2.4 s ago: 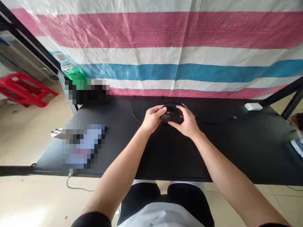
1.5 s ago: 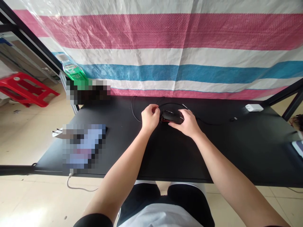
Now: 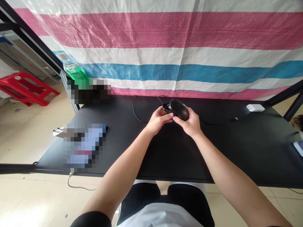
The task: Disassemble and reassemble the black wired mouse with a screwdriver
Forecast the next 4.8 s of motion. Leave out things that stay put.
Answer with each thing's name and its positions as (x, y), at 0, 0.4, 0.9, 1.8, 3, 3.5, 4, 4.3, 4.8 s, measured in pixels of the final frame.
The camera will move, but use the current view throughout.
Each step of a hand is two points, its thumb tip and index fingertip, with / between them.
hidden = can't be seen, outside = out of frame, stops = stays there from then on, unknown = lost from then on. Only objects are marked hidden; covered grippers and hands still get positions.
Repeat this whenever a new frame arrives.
black mouse top shell: (179, 109) (178, 110) (185, 106) (179, 107) (172, 108) stops
left hand: (174, 115)/(171, 109) (174, 116)/(171, 109) (169, 113)/(165, 106) (172, 112)/(166, 108) (175, 116)/(167, 109) stops
right hand: (173, 117)/(179, 112) (171, 119)/(177, 114) (185, 109)/(181, 108) (177, 112)/(176, 112) (171, 123)/(172, 113) (171, 122)/(172, 114) stops

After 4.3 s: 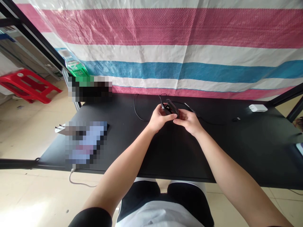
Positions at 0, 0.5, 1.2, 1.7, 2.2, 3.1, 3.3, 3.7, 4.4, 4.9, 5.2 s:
left hand: (178, 116)/(169, 106) (177, 116)/(169, 107) (177, 116)/(170, 107) (178, 117)/(171, 107) (177, 117)/(170, 106) (175, 114)/(169, 103) (174, 115)/(168, 101) (164, 102)/(166, 106) (162, 100)/(163, 108) stops
right hand: (172, 121)/(173, 112) (172, 122)/(172, 113) (172, 122)/(171, 112) (172, 123)/(171, 113) (172, 124)/(170, 112) (181, 108)/(175, 117) (180, 106)/(174, 119) (181, 109)/(179, 117) (181, 112)/(181, 117) stops

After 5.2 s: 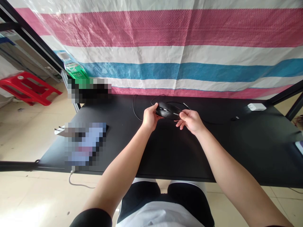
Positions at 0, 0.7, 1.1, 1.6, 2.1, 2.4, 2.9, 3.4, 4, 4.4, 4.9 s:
left hand: (159, 101)/(160, 108) (158, 100)/(162, 105) (161, 102)/(164, 107) (161, 102)/(164, 104) (171, 114)/(167, 102) (171, 114)/(164, 104) (173, 111)/(164, 107) (173, 111)/(165, 108) (171, 109)/(166, 109) stops
right hand: (178, 113)/(180, 117) (178, 113)/(179, 116) (181, 111)/(181, 115) (181, 111)/(179, 113) (182, 109)/(180, 116) (179, 107)/(176, 116) (174, 114)/(173, 111) (174, 114)/(172, 111) (172, 116)/(172, 114) (171, 120)/(169, 110) (172, 120)/(169, 109)

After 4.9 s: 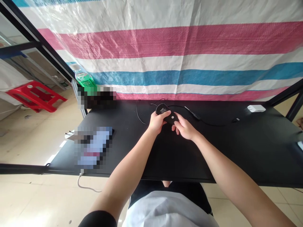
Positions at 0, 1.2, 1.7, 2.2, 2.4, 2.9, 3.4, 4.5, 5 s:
left hand: (171, 112)/(167, 112) (165, 110)/(162, 109) (167, 111)/(164, 110) (169, 113)/(166, 112) (169, 114)/(166, 113) (169, 113)/(167, 113) (170, 114)/(167, 114) stops
right hand: (174, 122)/(171, 112) (190, 117)/(188, 118) (189, 116)/(188, 118) (178, 118)/(177, 120) (176, 119)/(175, 122) (178, 118)/(177, 121) (176, 120)/(176, 122) (176, 118)/(174, 118) (175, 118)/(174, 117)

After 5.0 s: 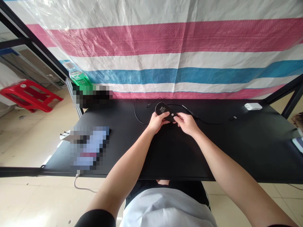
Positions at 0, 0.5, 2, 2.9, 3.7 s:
black wired mouse body: (165, 112) (162, 110) (161, 109) (156, 107) (155, 107)
black-handled screwdriver: (189, 112) (189, 112) (191, 105) hidden (185, 111)
left hand: (169, 113)/(169, 112) (166, 109)/(166, 111) (165, 109)/(163, 108) (160, 108)/(156, 108) (161, 107)/(156, 107)
right hand: (173, 117)/(172, 117) (181, 111)/(179, 114) (192, 107)/(190, 107) unknown

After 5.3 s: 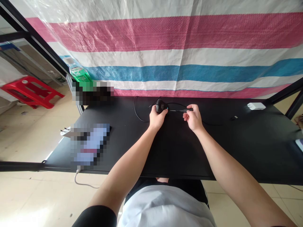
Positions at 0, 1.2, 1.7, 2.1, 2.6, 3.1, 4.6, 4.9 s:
right hand: (186, 109)/(186, 109) (185, 108)/(185, 112) (185, 109)/(185, 108) (184, 107)/(186, 116) (185, 111)/(186, 108) (186, 107)/(187, 112) (185, 107)/(187, 117) (185, 109)/(185, 108)

